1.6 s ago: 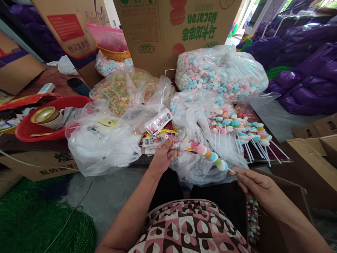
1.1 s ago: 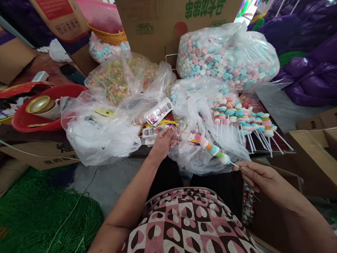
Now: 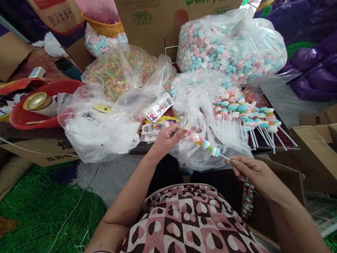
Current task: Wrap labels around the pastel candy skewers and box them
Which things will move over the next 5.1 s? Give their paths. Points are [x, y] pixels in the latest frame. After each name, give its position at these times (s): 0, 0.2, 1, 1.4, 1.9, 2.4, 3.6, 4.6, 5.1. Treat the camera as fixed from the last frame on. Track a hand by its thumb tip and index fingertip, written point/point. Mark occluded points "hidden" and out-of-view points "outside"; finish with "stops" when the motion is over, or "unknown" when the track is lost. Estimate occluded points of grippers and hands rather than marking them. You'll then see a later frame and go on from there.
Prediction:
multicolored pastel candy skewer: [205, 145] [208, 139] [195, 134] [194, 135] [197, 141] [195, 136] [198, 140] [195, 144] [197, 144]
clear printed candy wrapper: [184, 134] [188, 127] [184, 118] [180, 120] [183, 124] [183, 120] [186, 127] [185, 133] [186, 133]
left hand: [186, 129]/[183, 136] [182, 124]/[183, 115] [199, 124]/[200, 128] [188, 113]/[188, 112] [193, 119]/[197, 126] [184, 117]/[188, 114] [192, 125]/[192, 113] [188, 122]/[191, 124] [197, 129]/[198, 132]
right hand: [231, 160]/[228, 163] [227, 157]/[223, 160] [210, 154]/[205, 155] [208, 155]/[205, 156] [210, 159]/[208, 168] [209, 156]/[206, 154] [210, 158]/[207, 156] [212, 157]/[207, 158] [211, 157]/[206, 164]

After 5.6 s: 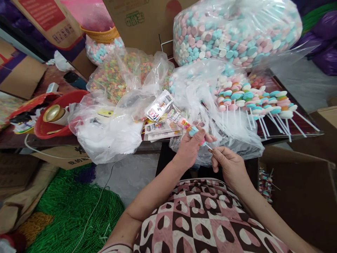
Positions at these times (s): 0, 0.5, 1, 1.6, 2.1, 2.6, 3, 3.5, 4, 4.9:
multicolored pastel candy skewer: [193, 131] [193, 135] [195, 137] [194, 140] [194, 141] [199, 135] [204, 126] [206, 127] [208, 129] [208, 133]
clear printed candy wrapper: [183, 122] [185, 128] [189, 130] [192, 138] [193, 139] [198, 131] [203, 123] [206, 123] [209, 127] [209, 133]
left hand: [205, 129]/[206, 137] [200, 126]/[201, 133] [209, 134]/[210, 138] [187, 119]/[191, 120] [190, 120]/[194, 121] [200, 128]/[204, 130] [214, 141]/[215, 138] [213, 143]/[213, 137] [210, 142]/[211, 137] [205, 142]/[205, 134]
right hand: [213, 149]/[211, 154] [210, 149]/[207, 156] [210, 149]/[206, 157] [205, 153]/[207, 163] [199, 153]/[194, 155] [202, 149]/[202, 151] [210, 146]/[208, 151] [214, 143]/[209, 140] [213, 143]/[207, 140] [210, 147]/[206, 148]

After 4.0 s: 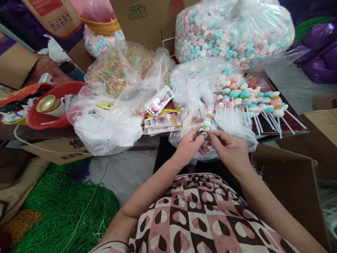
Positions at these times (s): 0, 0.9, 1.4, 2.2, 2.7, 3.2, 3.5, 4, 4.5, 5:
multicolored pastel candy skewer: [207, 123] [207, 127] [200, 120] [199, 119] [193, 117] [195, 117] [190, 118] [191, 121] [210, 132] [199, 119]
clear printed candy wrapper: [207, 121] [207, 127] [201, 117] [198, 117] [192, 116] [195, 116] [189, 118] [190, 118] [213, 126] [203, 113]
left hand: [208, 135]/[209, 131] [203, 136]/[203, 128] [197, 129]/[199, 131] [199, 140]/[200, 141] [200, 123]/[202, 124] [206, 130]/[213, 134] [196, 121]/[203, 123] [201, 127]/[204, 135] [217, 141]/[213, 150] [197, 128]/[197, 136]
right hand: [211, 136]/[205, 134] [209, 140]/[205, 141] [198, 141]/[195, 142] [202, 141]/[202, 143] [198, 143]/[199, 146] [200, 141]/[199, 151] [198, 143]/[199, 149] [199, 149]/[200, 155] [206, 127]/[202, 122] [195, 120]/[201, 120]

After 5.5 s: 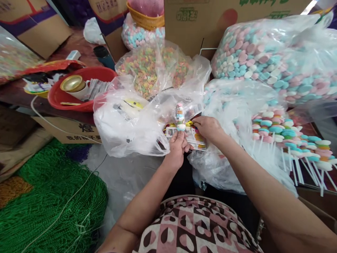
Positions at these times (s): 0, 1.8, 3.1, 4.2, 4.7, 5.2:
multicolored pastel candy skewer: [180, 121] [199, 126] [223, 138] [227, 139] [219, 163] [228, 179]
clear printed candy wrapper: [180, 117] [200, 122] [225, 135] [229, 136] [219, 163] [228, 183]
gold twist tie: [192, 124] [197, 139] [214, 151] [219, 152] [226, 152] [234, 152]
left hand: [185, 127]/[186, 136] [201, 138]/[195, 144] [215, 145]/[215, 159] [221, 145]/[216, 159] [223, 144]/[241, 150] [215, 135]/[224, 165]
right hand: [195, 122]/[192, 124] [203, 140]/[199, 141] [217, 152]/[217, 157] [222, 154]/[219, 156] [236, 156]/[233, 160] [241, 158]/[234, 161]

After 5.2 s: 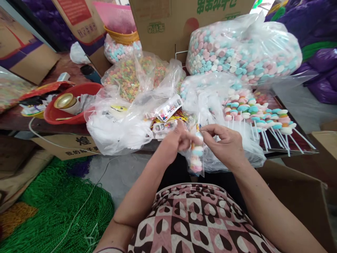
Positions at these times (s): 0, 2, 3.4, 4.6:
clear printed candy wrapper: hidden [176, 126] [205, 130] [207, 128]
left hand: [181, 119]/[193, 141] [173, 120]/[173, 121] [201, 123]/[193, 134] [201, 122]/[197, 134]
right hand: [203, 133]/[199, 137] [260, 170]/[257, 165] [215, 127]/[215, 138] [243, 114]/[241, 114]

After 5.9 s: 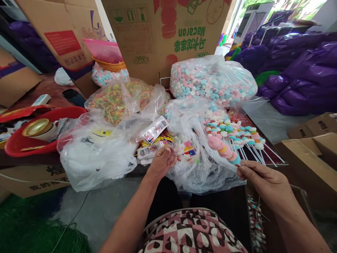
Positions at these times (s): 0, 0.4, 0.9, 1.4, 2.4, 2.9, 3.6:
clear printed candy wrapper: [183, 150] [185, 154] [191, 163] [186, 157] [179, 149] [181, 146] [180, 148]
pink, orange and blue candy skewer: [224, 150] [216, 158] [214, 165] [208, 164] [195, 159] [192, 161] [192, 161]
left hand: [168, 149]/[174, 151] [172, 153]/[177, 155] [188, 159]/[191, 159] [172, 145]/[193, 150] [187, 147]/[190, 140] [198, 149]/[201, 162] [193, 146]/[193, 147]
right hand: [239, 167]/[236, 164] [240, 170]/[236, 168] [242, 174]/[239, 172] [228, 177]/[226, 177] [212, 178]/[209, 177] [209, 180]/[205, 185] [206, 178]/[203, 184]

